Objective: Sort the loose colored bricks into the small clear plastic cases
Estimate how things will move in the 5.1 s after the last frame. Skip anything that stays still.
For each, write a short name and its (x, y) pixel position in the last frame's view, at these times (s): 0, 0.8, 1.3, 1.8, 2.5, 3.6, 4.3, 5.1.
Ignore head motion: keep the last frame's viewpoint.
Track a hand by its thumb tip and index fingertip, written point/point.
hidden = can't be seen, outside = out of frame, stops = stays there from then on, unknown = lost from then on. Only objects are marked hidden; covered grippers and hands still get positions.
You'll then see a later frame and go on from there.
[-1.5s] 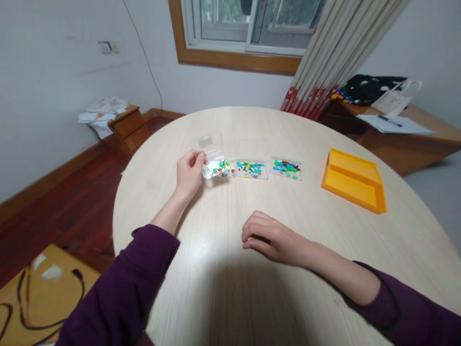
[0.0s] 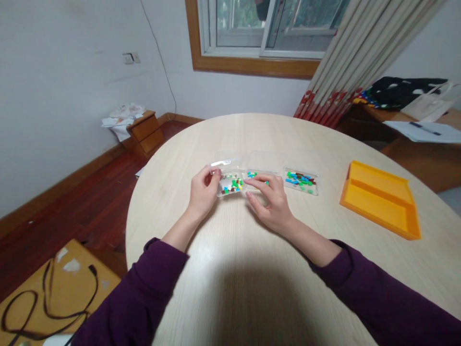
small clear hinged case with white label: (228, 180) (250, 198) stops
bunch of small colored bricks: (231, 186) (251, 205) (252, 205) (251, 205) (252, 206) (247, 206) (247, 205) (250, 200)
left hand: (222, 168)/(222, 177) (245, 184)/(238, 195) (247, 185)/(241, 197) (247, 185)/(241, 196) (247, 185)/(241, 197) (248, 186)/(241, 195) (246, 184)/(239, 195) (249, 188)/(241, 193)
right hand: (250, 192)/(242, 183) (263, 205)/(255, 199) (264, 205)/(253, 199) (268, 207)/(251, 206) (269, 206)/(253, 205) (260, 214)/(246, 213) (256, 211)/(245, 203) (257, 205)/(256, 196)

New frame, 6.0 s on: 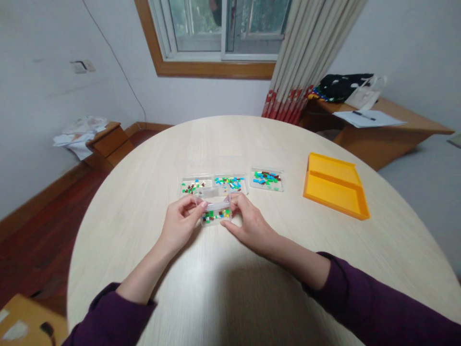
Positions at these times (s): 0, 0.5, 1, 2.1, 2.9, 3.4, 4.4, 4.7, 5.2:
small clear hinged case with white label: (215, 209) (221, 210) (226, 218) (227, 221) (227, 221) (225, 217) (216, 202) (200, 200) (189, 213)
bunch of small colored bricks: (216, 215) (223, 218) hidden (225, 233) stops
left hand: (211, 204)/(203, 212) (219, 212)/(211, 217) (224, 219)/(213, 226) (226, 225)/(214, 227) (226, 221)/(214, 223) (225, 219)/(213, 219) (210, 202)/(201, 207) (195, 192)/(185, 200) (188, 198)/(178, 205)
right hand: (226, 219)/(232, 215) (243, 223)/(239, 226) (242, 221)/(240, 222) (240, 220)/(230, 221) (242, 217)/(229, 217) (240, 217)/(229, 216) (238, 212)/(232, 196) (242, 209)/(232, 207) (245, 214)/(233, 222)

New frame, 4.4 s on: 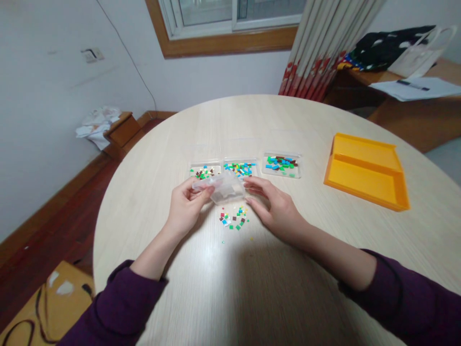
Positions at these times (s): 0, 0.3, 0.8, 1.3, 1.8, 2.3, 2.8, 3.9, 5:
small clear hinged case with white label: (224, 187) (208, 186) (197, 199) stops
left hand: (218, 188)/(209, 193) (202, 177)/(192, 185) (195, 183)/(186, 191) (192, 190)/(184, 199) (177, 185)/(163, 206) outside (344, 318)/(333, 326) (338, 295)/(319, 300) (332, 306)/(316, 296)
right hand: (248, 199)/(241, 181) (252, 196)/(242, 193) (256, 201)/(243, 208) (254, 202)/(241, 208) (253, 203)/(241, 210) (254, 204)/(241, 211) (250, 207)/(236, 214) (249, 209)/(239, 217) (250, 210)/(246, 222)

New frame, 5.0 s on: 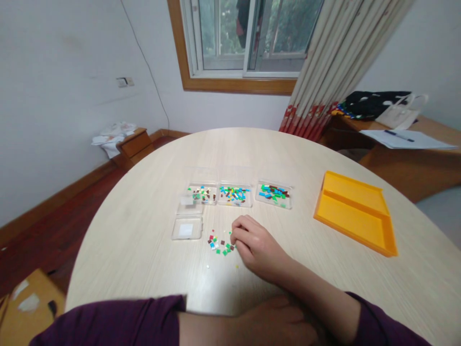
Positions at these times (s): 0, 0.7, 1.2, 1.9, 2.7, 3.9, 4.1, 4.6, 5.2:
right hand: (239, 236)/(233, 249) (239, 236)/(232, 248) (240, 234)/(224, 235) (242, 233)/(224, 231) (233, 238)/(215, 229) (236, 237)/(217, 231) (238, 235)/(220, 228) (238, 240)/(221, 239) (238, 238)/(224, 244)

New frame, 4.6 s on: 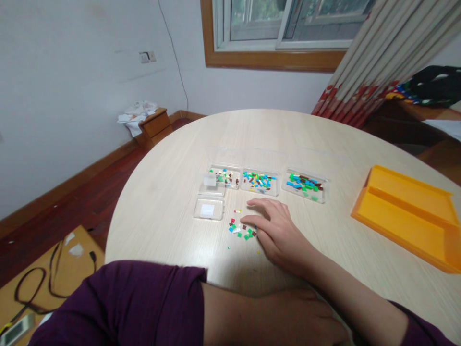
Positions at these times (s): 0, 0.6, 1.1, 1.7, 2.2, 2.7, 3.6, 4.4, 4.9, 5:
right hand: (260, 226)/(242, 223) (261, 225)/(245, 228) (263, 222)/(245, 222) (262, 222)/(245, 224) (262, 222)/(245, 224) (263, 223)/(245, 225) (265, 220)/(247, 219) (267, 216)/(253, 220) (289, 223)/(268, 218) (285, 224)/(265, 219)

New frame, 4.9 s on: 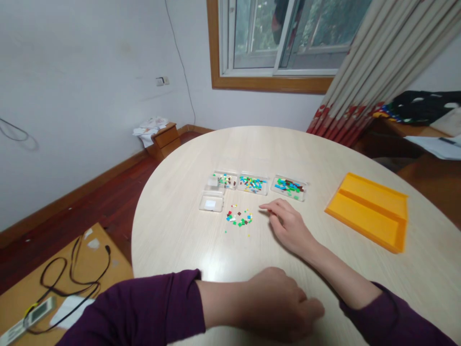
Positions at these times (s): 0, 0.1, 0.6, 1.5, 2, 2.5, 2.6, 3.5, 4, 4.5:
blue square brick: (249, 216) (249, 216) (249, 216) (249, 216) (249, 216) (250, 214) (250, 213) (255, 215) (257, 215) (274, 207)
left hand: (306, 326)/(298, 313) (314, 335)/(304, 323) (326, 341)/(311, 338) (325, 339)/(308, 337) (327, 340)/(309, 336) (325, 340)/(310, 337) (323, 336)/(309, 336) (327, 336)/(311, 336) (319, 342)/(301, 333) (289, 271)/(280, 272)
right hand: (272, 214)/(257, 210) (269, 215)/(254, 211) (267, 217)/(252, 216) (269, 215)/(255, 216) (268, 219)/(251, 217) (267, 221)/(249, 217) (267, 220)/(250, 216) (260, 217)/(254, 217) (261, 215)/(256, 217) (276, 208)/(275, 214)

